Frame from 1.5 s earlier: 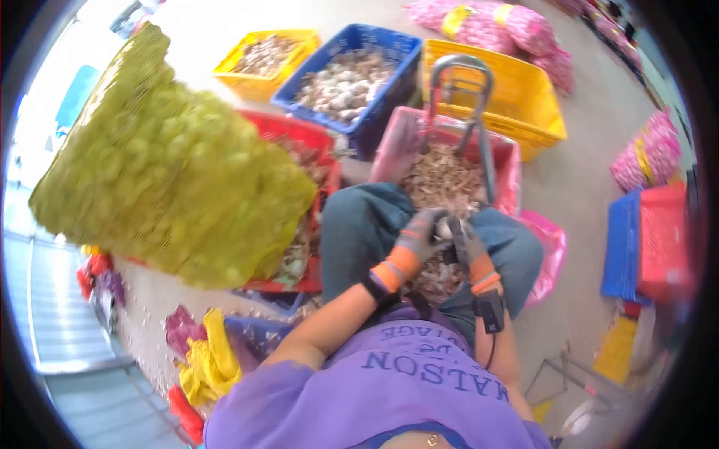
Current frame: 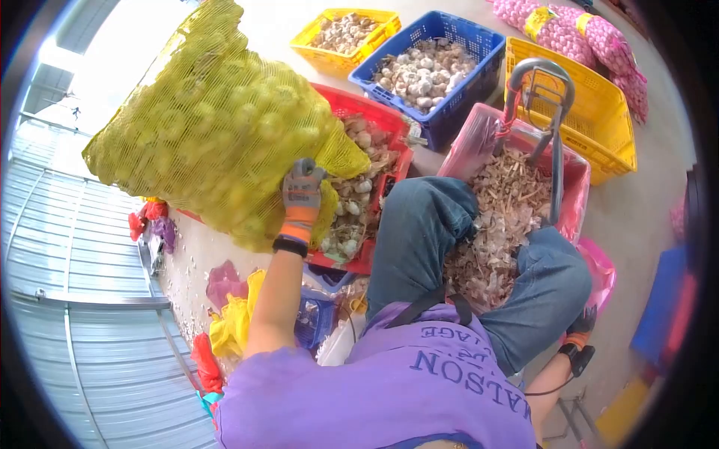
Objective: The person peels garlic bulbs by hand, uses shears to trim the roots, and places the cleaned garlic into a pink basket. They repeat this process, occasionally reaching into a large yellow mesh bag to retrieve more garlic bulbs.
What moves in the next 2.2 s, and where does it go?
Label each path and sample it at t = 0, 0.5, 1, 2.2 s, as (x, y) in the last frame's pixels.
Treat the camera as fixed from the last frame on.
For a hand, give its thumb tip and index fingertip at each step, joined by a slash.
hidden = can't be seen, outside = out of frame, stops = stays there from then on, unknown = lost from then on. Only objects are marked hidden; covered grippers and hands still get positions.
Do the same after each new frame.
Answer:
white garlic bulb: hidden hidden (357, 203) (330, 215)
left hand: (318, 175)/(323, 167) (370, 192)/(368, 173) (357, 203)/(358, 194) (326, 216)/(328, 201)
right hand: (572, 310)/(582, 299) (568, 317)/(572, 307) (618, 345)/(618, 335) (308, 434)/(292, 415)

